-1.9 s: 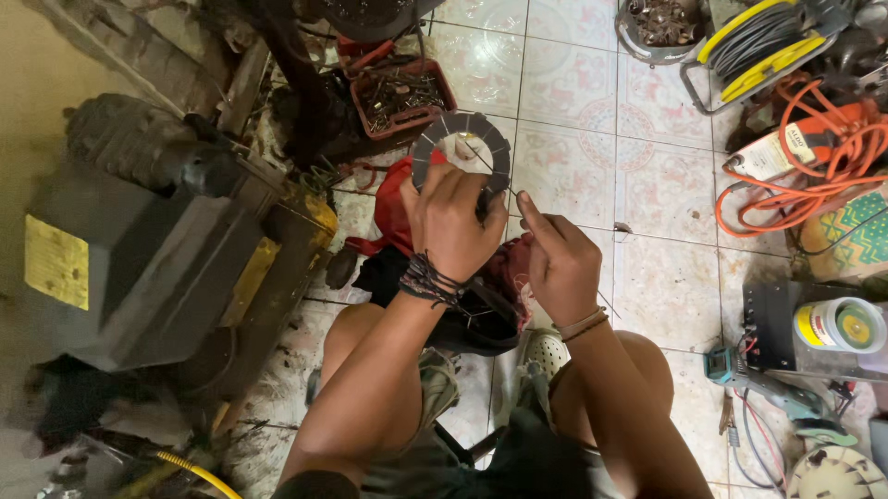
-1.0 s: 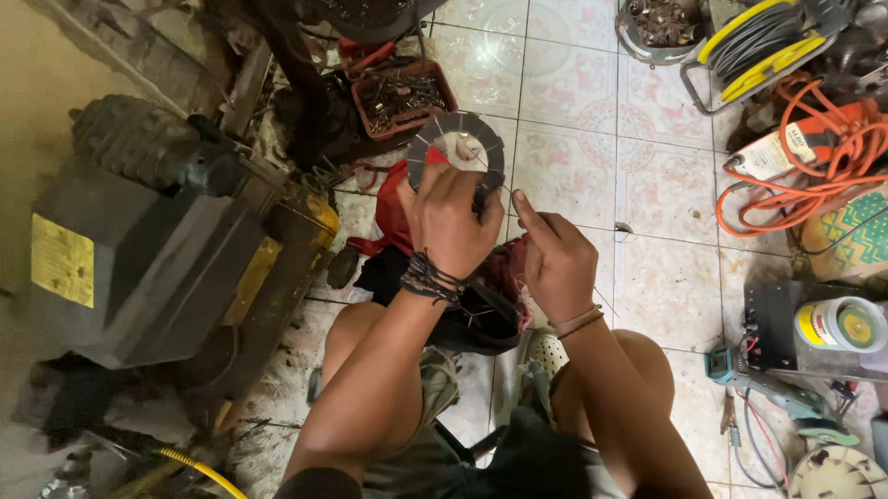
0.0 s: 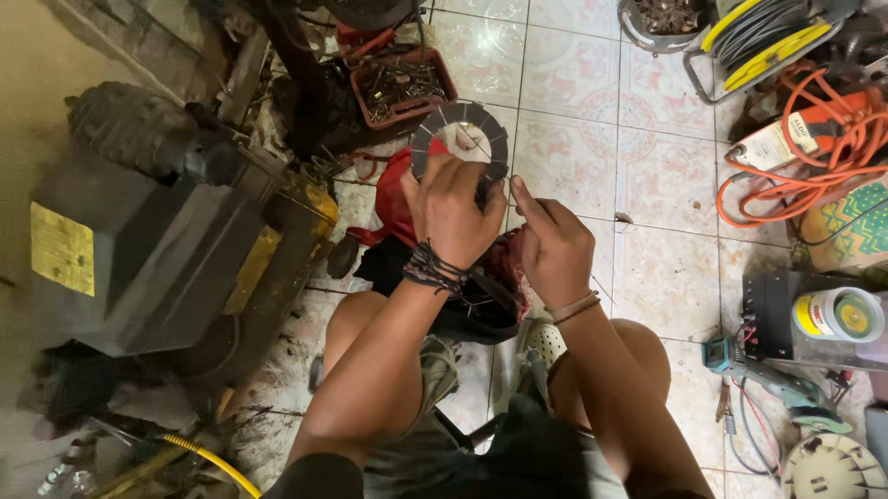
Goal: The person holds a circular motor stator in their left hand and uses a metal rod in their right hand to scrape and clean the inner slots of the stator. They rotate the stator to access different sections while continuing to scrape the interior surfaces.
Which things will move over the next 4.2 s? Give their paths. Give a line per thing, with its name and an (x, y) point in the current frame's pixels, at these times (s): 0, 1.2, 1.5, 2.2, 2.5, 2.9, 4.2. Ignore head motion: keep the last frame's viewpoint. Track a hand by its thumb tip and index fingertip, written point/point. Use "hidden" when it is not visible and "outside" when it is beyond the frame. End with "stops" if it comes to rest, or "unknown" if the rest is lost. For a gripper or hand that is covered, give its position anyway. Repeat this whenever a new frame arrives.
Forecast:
dark slotted ring-shaped motor stator: (459, 146) (443, 140) (446, 140) (443, 139) (449, 142) (452, 142) (441, 139)
left hand: (498, 185)/(486, 180) (483, 178)/(469, 169) (487, 180)/(472, 173) (481, 177)/(470, 169) (487, 178)/(476, 175) (489, 179)/(477, 178) (480, 176)/(470, 168)

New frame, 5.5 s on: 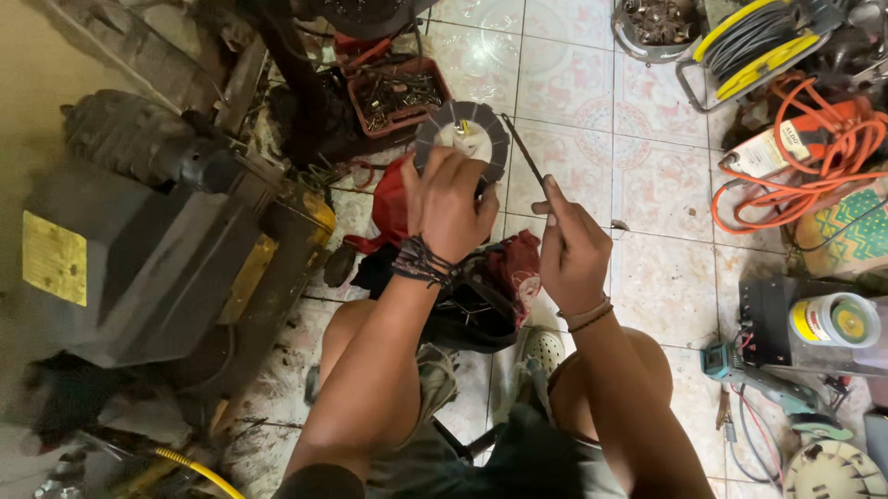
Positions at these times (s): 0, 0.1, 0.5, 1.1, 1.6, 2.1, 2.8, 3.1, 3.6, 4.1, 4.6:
dark slotted ring-shaped motor stator: (462, 146) (469, 142) (479, 150) (475, 155) (468, 155) (475, 158) (474, 161) (471, 161) (447, 149) (473, 159) (458, 151)
thin flat metal rod: (542, 184) (541, 188) (530, 187) (524, 189) (521, 191) stops
left hand: (488, 188)/(483, 172) (491, 183)/(489, 169) (502, 193)/(497, 183) (507, 196)/(499, 182) (502, 193)/(492, 182) (506, 198)/(499, 189) (504, 202)/(496, 196) (500, 199)/(496, 192) (483, 185)/(474, 175) (503, 200)/(495, 193) (493, 193)/(484, 183)
right hand: (559, 216)/(547, 180) (559, 217)/(545, 185) (560, 218)/(536, 186) (549, 227)/(526, 187) (549, 228)/(523, 189) stops

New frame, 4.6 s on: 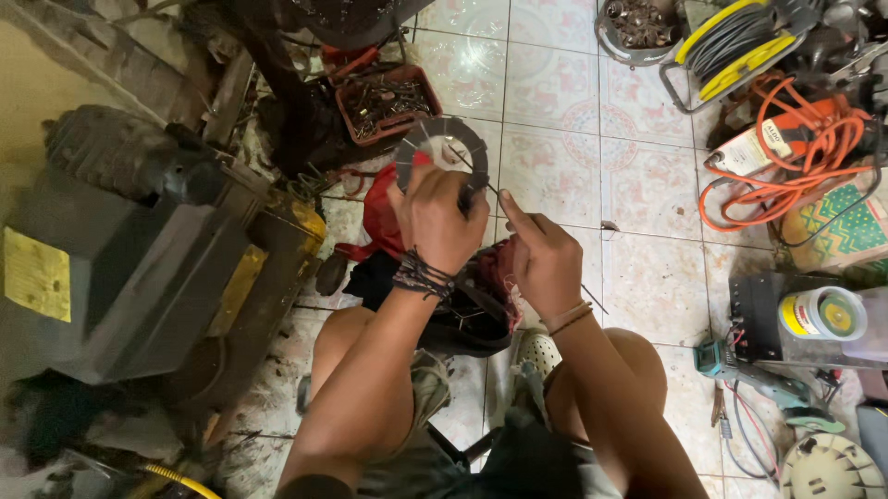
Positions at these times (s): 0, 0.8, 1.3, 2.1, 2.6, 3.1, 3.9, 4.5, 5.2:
dark slotted ring-shaped motor stator: (441, 158) (460, 168) (417, 151) (464, 159) (467, 170) (471, 162) (474, 165) (448, 154) (437, 151)
thin flat metal rod: (499, 195) (502, 193) (499, 200) (526, 197) (529, 190) (525, 187) (520, 189) (517, 196) (516, 197)
left hand: (478, 198)/(468, 189) (491, 206)/(483, 196) (454, 185)/(446, 175) (491, 200)/(481, 192) (502, 210)/(489, 194) (504, 206)/(493, 191) (505, 206)/(497, 194) (485, 192)/(475, 183) (475, 186)/(464, 176)
right hand: (529, 229)/(503, 195) (530, 227)/(503, 191) (533, 235)/(503, 204) (554, 230)/(533, 199) (551, 225)/(532, 188) (546, 220)/(528, 184) (544, 223)/(524, 185) (545, 230)/(519, 196) (548, 233)/(519, 199)

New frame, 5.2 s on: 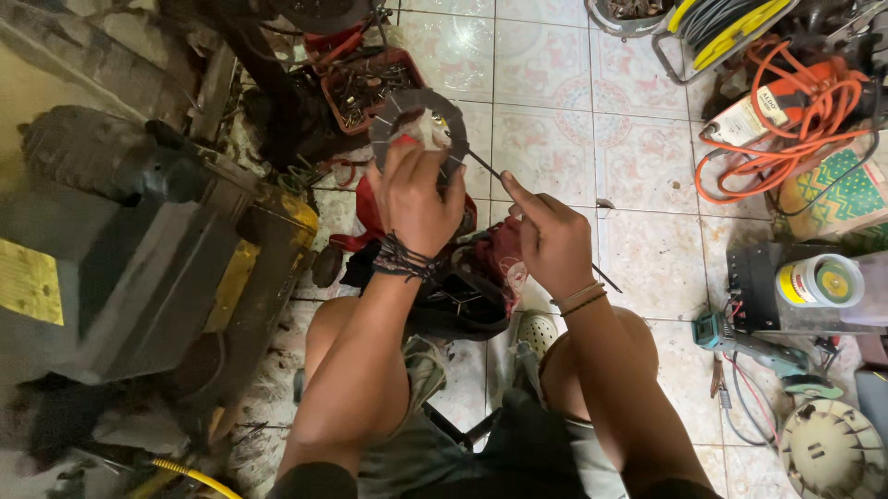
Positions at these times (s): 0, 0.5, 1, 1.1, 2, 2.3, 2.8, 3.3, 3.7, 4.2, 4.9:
dark slotted ring-shaped motor stator: (418, 134) (406, 130) (405, 130) (405, 131) (420, 114) (426, 114) (426, 115) (425, 111) (425, 115) (386, 105) (452, 120)
thin flat metal rod: (501, 177) (500, 179) (500, 179) (502, 180) (514, 179) (512, 179) (509, 181) (511, 180) (510, 178) (540, 170) (515, 173)
left hand: (459, 168)/(446, 159) (446, 163)/(435, 154) (443, 164)/(434, 159) (446, 162)/(436, 156) (453, 159)/(445, 148) (457, 163)/(449, 147) (458, 163)/(447, 144) (457, 161)/(444, 145) (457, 162)/(444, 149) (425, 152)/(412, 136) (480, 172)/(474, 154)
right hand: (534, 213)/(504, 179) (536, 215)/(505, 183) (537, 214)/(503, 184) (538, 213)/(505, 185) (547, 211)/(516, 180) (546, 211)/(513, 180) (544, 212)/(512, 183) (546, 212)/(514, 181) (545, 211)/(515, 180) (569, 203)/(542, 166) (537, 203)/(519, 171)

